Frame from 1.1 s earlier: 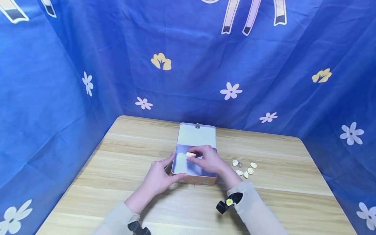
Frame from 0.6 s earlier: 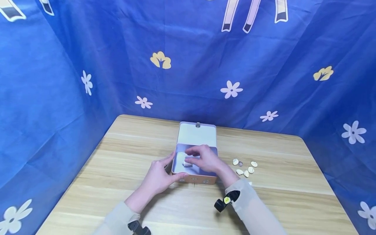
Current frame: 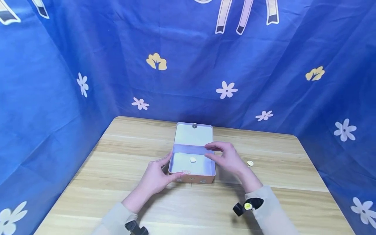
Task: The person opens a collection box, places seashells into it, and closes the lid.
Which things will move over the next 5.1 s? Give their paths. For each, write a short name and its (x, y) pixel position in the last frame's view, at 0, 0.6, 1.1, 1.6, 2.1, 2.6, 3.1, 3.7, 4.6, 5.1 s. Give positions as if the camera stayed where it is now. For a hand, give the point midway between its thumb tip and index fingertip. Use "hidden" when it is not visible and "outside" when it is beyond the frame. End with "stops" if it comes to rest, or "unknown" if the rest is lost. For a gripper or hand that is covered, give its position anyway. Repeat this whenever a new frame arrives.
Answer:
small round white seashell: (232, 161) (232, 161) (232, 161) (232, 161) (233, 156) (228, 149) (210, 147) (194, 151) (195, 168) (195, 168)
right hand: (195, 152) (221, 155) (221, 161) (221, 163) (222, 157) (217, 150) (200, 148) (183, 152) (178, 154) (203, 148)

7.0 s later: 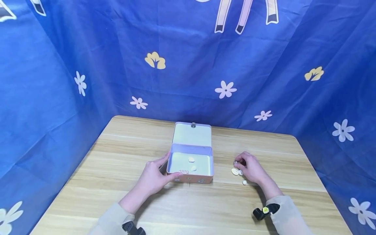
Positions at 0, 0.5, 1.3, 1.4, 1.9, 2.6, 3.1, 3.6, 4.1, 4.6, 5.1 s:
gray spiral seashell: (236, 163) (236, 161) (230, 154) (228, 152) (215, 149) (197, 153) (190, 156) (175, 158) stops
right hand: (225, 164) (226, 160) (219, 153) (217, 152) (202, 150) (184, 154) (179, 157) (179, 156) (179, 154) (195, 150) (227, 149)

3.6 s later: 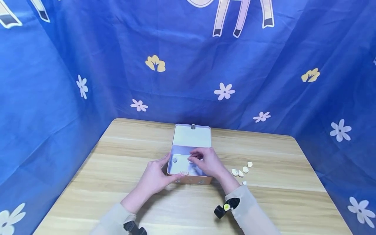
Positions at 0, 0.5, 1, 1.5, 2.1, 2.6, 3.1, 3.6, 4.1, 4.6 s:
small cream seashell: (250, 164) (250, 164) (250, 164) (250, 164) (250, 164) (250, 164) (251, 164) (251, 160) (243, 155) (224, 153)
right hand: (179, 158) (179, 156) (195, 151) (226, 150) (239, 157) (240, 165) (238, 165) (240, 161) (231, 156) (211, 154)

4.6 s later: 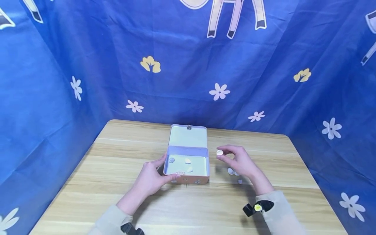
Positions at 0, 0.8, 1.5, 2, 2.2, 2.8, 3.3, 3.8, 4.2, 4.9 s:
small cream seashell: (220, 152) (193, 156) (180, 166) stops
oval white seashell: (241, 168) (241, 168) (241, 168) (241, 168) (241, 168) (241, 168) (241, 168) (240, 168) (242, 166) (237, 156)
right hand: (207, 154) (181, 158) (174, 159) (191, 155) (204, 153) (228, 160) (231, 169) (230, 170) (231, 168) (227, 157)

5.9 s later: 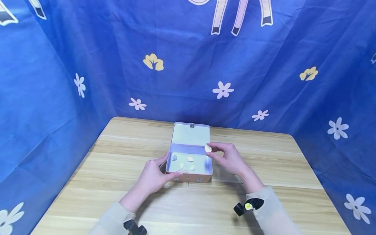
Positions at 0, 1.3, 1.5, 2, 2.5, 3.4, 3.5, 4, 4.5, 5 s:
oval white seashell: (208, 149) (188, 153) (195, 163) stops
oval cream cowrie shell: (233, 170) (233, 170) (233, 170) (233, 170) (233, 170) (233, 170) (233, 169) (233, 162) (228, 152) (215, 147)
right hand: (197, 150) (177, 156) (178, 154) (204, 152) (223, 161) (222, 171) (222, 171) (222, 164) (217, 154) (204, 149)

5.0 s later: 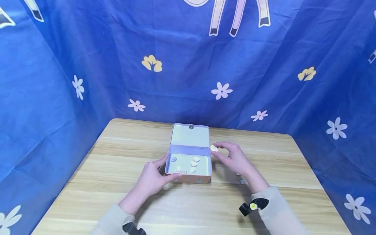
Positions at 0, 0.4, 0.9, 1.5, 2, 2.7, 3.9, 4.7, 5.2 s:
oval cream cowrie shell: (214, 148) (201, 149) (191, 154) (188, 170) stops
pointed white cowrie shell: (238, 174) (238, 174) (238, 174) hidden hidden (239, 172) (235, 162) (218, 153) (203, 153)
right hand: (203, 150) (190, 150) (180, 156) (184, 157) (209, 158) (228, 171) (223, 163) (205, 154) (189, 155)

